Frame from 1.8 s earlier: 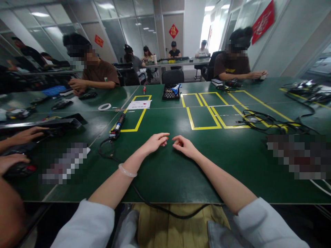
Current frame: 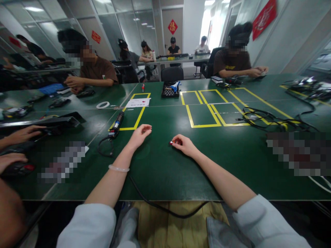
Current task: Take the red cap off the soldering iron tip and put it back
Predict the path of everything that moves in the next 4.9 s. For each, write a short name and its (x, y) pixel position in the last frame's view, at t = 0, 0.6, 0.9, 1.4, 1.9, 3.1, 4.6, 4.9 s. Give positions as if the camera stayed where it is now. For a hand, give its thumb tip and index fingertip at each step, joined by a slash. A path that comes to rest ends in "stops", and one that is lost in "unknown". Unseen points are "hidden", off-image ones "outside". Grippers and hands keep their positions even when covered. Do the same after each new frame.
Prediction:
black corded soldering iron tool with blue label: (117, 123) (118, 123) (124, 125) (158, 129) (171, 132) (149, 128) (119, 123) (119, 123)
left hand: (151, 132)/(151, 128) (119, 135)/(115, 129) (128, 136)/(123, 130) (160, 144)/(157, 133) (171, 148)/(170, 136) (150, 138)/(146, 129) (174, 140)/(174, 137) (171, 138)/(171, 141)

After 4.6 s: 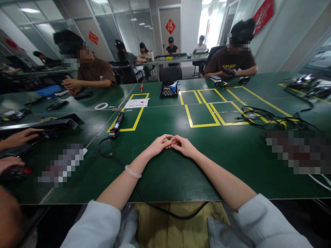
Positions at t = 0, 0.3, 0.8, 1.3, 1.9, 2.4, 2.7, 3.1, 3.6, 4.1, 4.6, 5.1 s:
black corded soldering iron tool with blue label: (117, 124) (117, 124) (117, 124) (117, 124) (119, 124) (150, 128) (167, 131) (170, 132) (171, 131) (160, 129) (124, 125) (114, 123)
left hand: (173, 141)/(174, 137) (170, 138)/(170, 142) (172, 145)/(171, 142) (147, 131)/(145, 126) (122, 136)/(117, 130) (153, 141)/(148, 133) (168, 147)/(165, 137) (171, 149)/(168, 137) (173, 145)/(168, 135) (159, 143)/(155, 132) (125, 134)/(119, 128) (116, 133)/(110, 131)

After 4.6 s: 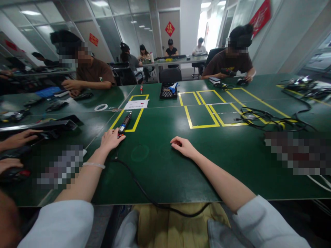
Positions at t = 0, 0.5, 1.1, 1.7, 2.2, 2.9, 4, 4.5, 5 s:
black corded soldering iron tool with blue label: (124, 126) (114, 124) (113, 126) (113, 126) (113, 126) (113, 126) (119, 127) (154, 131) (168, 134)
left hand: (125, 135)/(119, 129) (116, 134)/(109, 133) (168, 142)/(170, 136) (170, 143)/(169, 147) (171, 147)/(170, 145) (170, 147)/(170, 142) (125, 139)/(118, 133) (156, 145)/(152, 136) (168, 150)/(166, 140)

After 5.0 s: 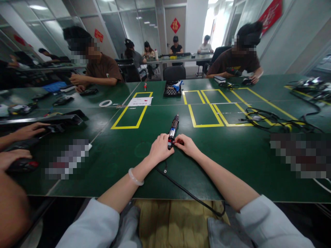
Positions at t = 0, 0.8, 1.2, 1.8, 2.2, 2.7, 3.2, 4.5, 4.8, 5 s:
black corded soldering iron tool with blue label: (173, 131) (173, 129) (152, 125) (121, 120) stops
small red cap: (174, 143) hidden hidden hidden (143, 128) (172, 144) stops
left hand: (171, 147)/(170, 138) (174, 143)/(170, 132) (152, 137)/(148, 127) (121, 130)/(115, 125) (143, 125)/(143, 125) (175, 139)/(176, 136) (175, 142)/(173, 143) (160, 135)/(165, 136) (135, 124)/(142, 123) (127, 131)/(118, 123)

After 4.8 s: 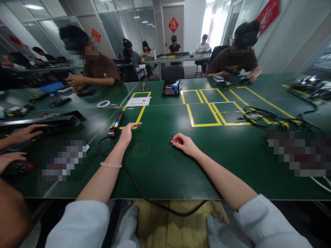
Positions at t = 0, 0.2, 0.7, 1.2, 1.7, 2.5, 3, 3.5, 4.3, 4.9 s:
black corded soldering iron tool with blue label: (117, 123) (118, 121) (120, 123) (153, 128) (170, 131) (172, 129) (145, 125) (120, 121) stops
small red cap: (172, 142) (171, 143) (172, 142) (172, 143) (171, 143) hidden hidden hidden (142, 123) (172, 142)
left hand: (133, 125)/(140, 124) (125, 131)/(115, 123) (124, 135)/(119, 130) (155, 142)/(152, 132) (171, 148)/(170, 135) (173, 143)/(168, 131) (144, 136)/(139, 126) (122, 129)/(116, 126) (142, 120)/(142, 120) (173, 139)/(175, 133)

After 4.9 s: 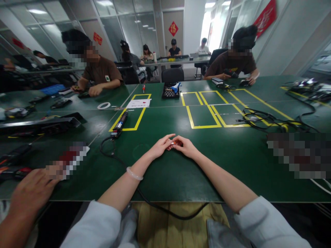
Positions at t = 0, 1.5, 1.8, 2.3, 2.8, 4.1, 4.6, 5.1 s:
black corded soldering iron tool with blue label: (119, 124) (121, 122) (121, 124) (135, 127) (167, 131) (170, 131) (141, 125) (125, 123)
left hand: (173, 141)/(175, 135) (126, 132)/(116, 124) (122, 135)/(118, 129) (138, 139)/(133, 133) (167, 147)/(165, 136) (170, 145)/(167, 133) (141, 135)/(136, 128) (126, 132)/(121, 128)

